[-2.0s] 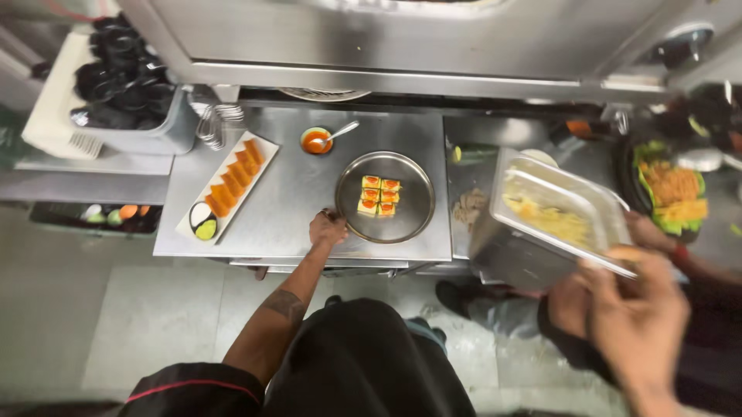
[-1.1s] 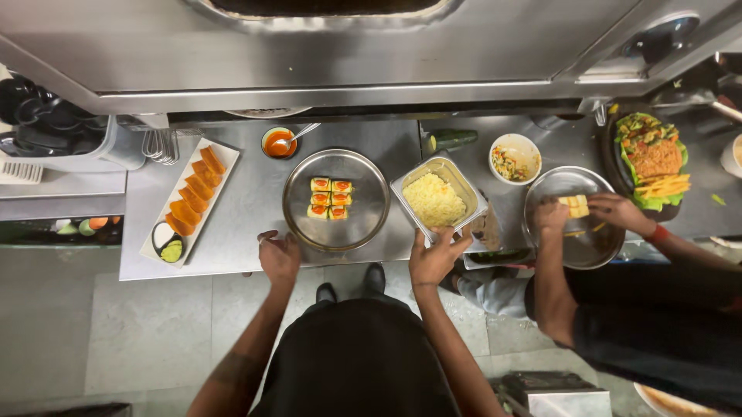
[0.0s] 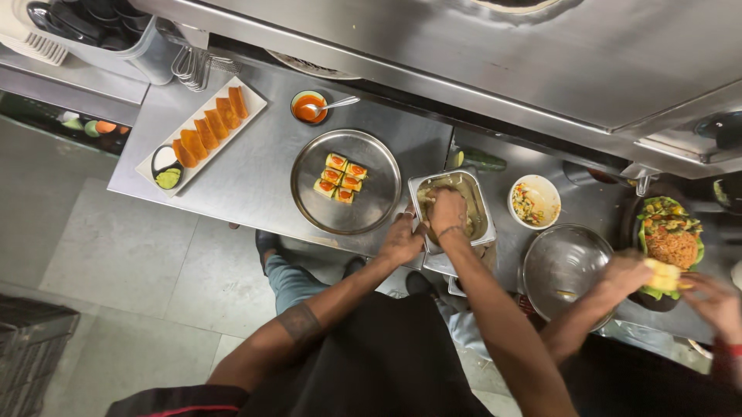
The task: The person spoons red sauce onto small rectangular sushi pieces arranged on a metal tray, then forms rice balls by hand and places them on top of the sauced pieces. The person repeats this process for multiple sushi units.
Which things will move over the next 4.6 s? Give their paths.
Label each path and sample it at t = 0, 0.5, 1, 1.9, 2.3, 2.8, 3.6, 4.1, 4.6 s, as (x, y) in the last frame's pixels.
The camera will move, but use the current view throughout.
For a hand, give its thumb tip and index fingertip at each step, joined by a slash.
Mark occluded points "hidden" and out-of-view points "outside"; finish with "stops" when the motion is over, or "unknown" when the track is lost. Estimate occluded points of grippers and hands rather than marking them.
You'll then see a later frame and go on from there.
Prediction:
pressed cheese ball: hidden hidden hidden (454, 216) (461, 214) (450, 209) (440, 195) (448, 198) hidden
left hand: (424, 225)/(412, 202) (429, 254)/(423, 252) (427, 245)/(427, 243) (414, 208)/(409, 199) (461, 170)/(468, 175) (453, 167)/(484, 182) (444, 155)/(469, 166) (445, 156)/(486, 172) (443, 163)/(484, 175)
right hand: (431, 199)/(428, 189) (429, 211)/(432, 208) (440, 231)/(433, 221) (452, 221)/(453, 214) (463, 215)/(461, 209) (456, 217)/(456, 196) (465, 222)/(470, 207) (447, 203)/(448, 185) (438, 237)/(451, 197)

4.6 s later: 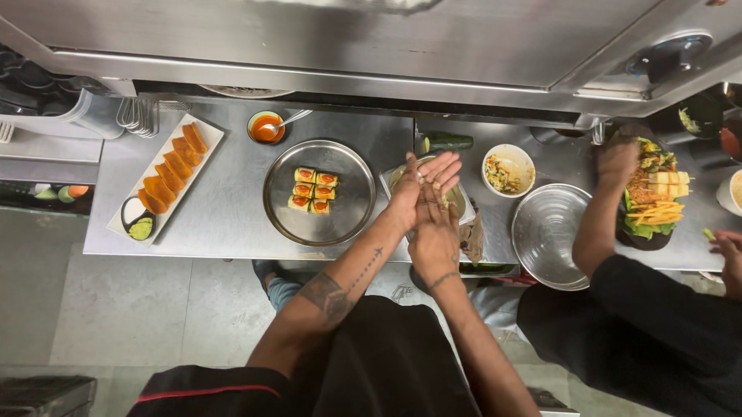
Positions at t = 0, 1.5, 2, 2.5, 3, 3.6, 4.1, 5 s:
left hand: (408, 153)/(451, 155) (410, 148)/(454, 146) (415, 146)/(450, 148) (411, 146)/(459, 148) (407, 144)/(457, 150) (403, 142)/(449, 147) (400, 139)/(440, 139) (405, 132)/(453, 136)
right hand: (419, 226)/(421, 185) (436, 217)/(437, 181) (418, 222)/(421, 192) (435, 200)/(434, 180) (437, 197)/(431, 184) (435, 206)/(435, 173) (402, 213)/(415, 170) (409, 195)/(428, 164)

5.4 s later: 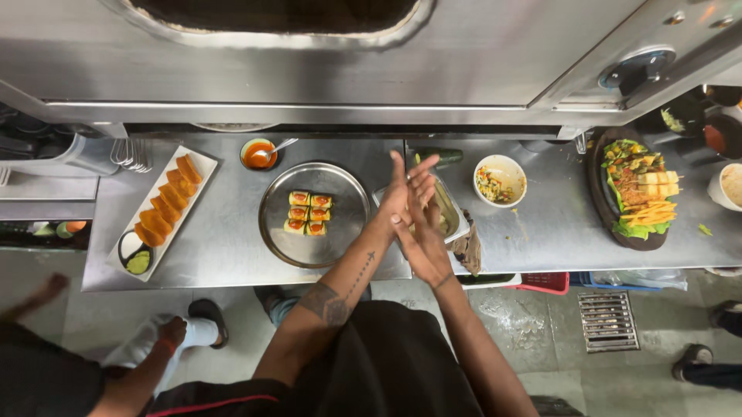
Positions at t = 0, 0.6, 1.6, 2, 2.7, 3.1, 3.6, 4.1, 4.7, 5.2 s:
pressed cheese ball: hidden hidden (428, 198) (377, 190) (321, 200) stops
left hand: (395, 155)/(438, 160) (393, 158)/(435, 164) (403, 155)/(423, 151) (288, 188)/(318, 183) (198, 234)/(238, 231) (216, 234)/(252, 233) (271, 233)/(291, 236) (404, 239)/(402, 240) stops
right hand: (394, 220)/(416, 186) (382, 231)/(409, 202) (433, 204)/(430, 196) (384, 202)/(385, 183) (317, 196)/(318, 187) (321, 199)/(320, 185) (340, 205)/(344, 192) (419, 236)/(427, 221) (414, 239)/(412, 225) (411, 234)/(420, 236)

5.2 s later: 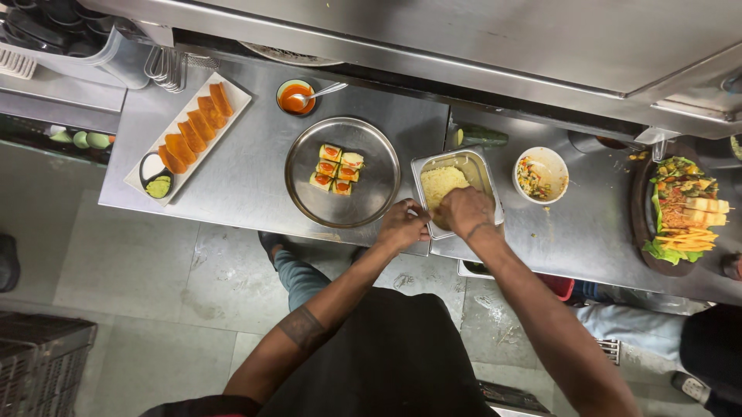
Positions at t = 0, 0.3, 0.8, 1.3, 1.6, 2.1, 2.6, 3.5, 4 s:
left hand: (430, 214)/(425, 215) (432, 211)/(427, 212) (431, 150)/(458, 155) (441, 143)/(484, 157) (436, 150)/(479, 162) (438, 146)/(488, 162) (438, 149)/(490, 167) (427, 152)/(474, 158) (453, 149)/(481, 143)
right hand: (440, 213)/(448, 216) (443, 214)/(441, 206) (464, 193)/(459, 184) (464, 195)/(459, 178) (455, 198)/(450, 193) (454, 200)/(454, 186) (452, 201)/(454, 191) (444, 231)/(445, 191) (431, 237)/(460, 183)

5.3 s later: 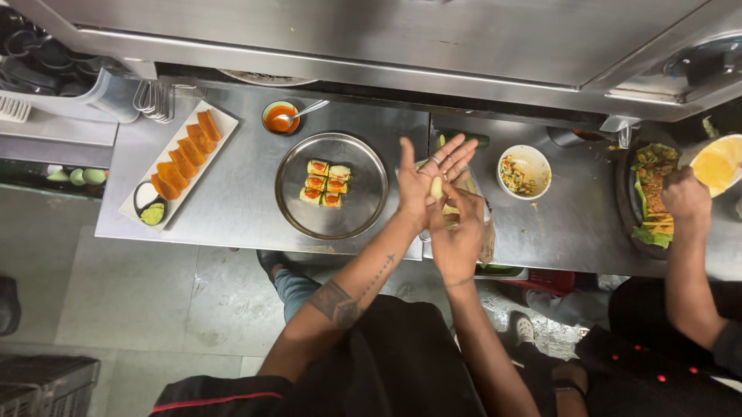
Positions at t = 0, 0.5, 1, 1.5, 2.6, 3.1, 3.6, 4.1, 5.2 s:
steel container of grated cheese: (446, 199) (446, 199) (446, 199) (446, 199) (446, 199) (446, 199) (434, 195) (433, 192) (429, 183)
pressed cheese ball: (436, 188) (418, 180) (401, 173) (310, 161) stops
left hand: (403, 143)/(460, 142) (477, 153)/(467, 163) (298, 165)/(345, 171) (148, 245)/(202, 239) (170, 222)/(222, 224) (362, 213)/(369, 231) (418, 207)/(412, 211) (409, 207)/(405, 210) (419, 149)/(455, 156)
right hand: (436, 206)/(446, 185) (474, 199)/(471, 187) (410, 184)/(414, 168) (312, 162)/(314, 151) (319, 162)/(319, 152) (422, 198)/(436, 193) (412, 208)/(416, 207) (435, 224)/(433, 217) (444, 195)/(437, 175)

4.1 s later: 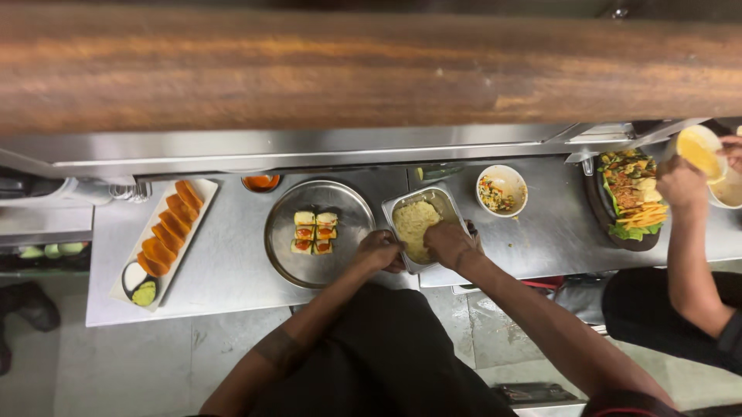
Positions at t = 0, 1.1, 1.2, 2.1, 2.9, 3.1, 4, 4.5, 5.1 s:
left hand: (405, 242)/(401, 245) (406, 188)/(442, 190) (404, 186)/(440, 187) (397, 195)/(443, 202) (399, 185)/(441, 194) (396, 183)/(437, 186) (423, 191)/(444, 177) (407, 186)/(444, 178) (384, 182)/(443, 175)
right hand: (432, 254)/(429, 247) (438, 233)/(429, 215) (435, 231)/(430, 218) (419, 234)/(418, 232) (420, 233)/(414, 225) (424, 252)/(420, 222) (414, 267)/(429, 217) (412, 272)/(424, 216) (407, 268)/(424, 214)

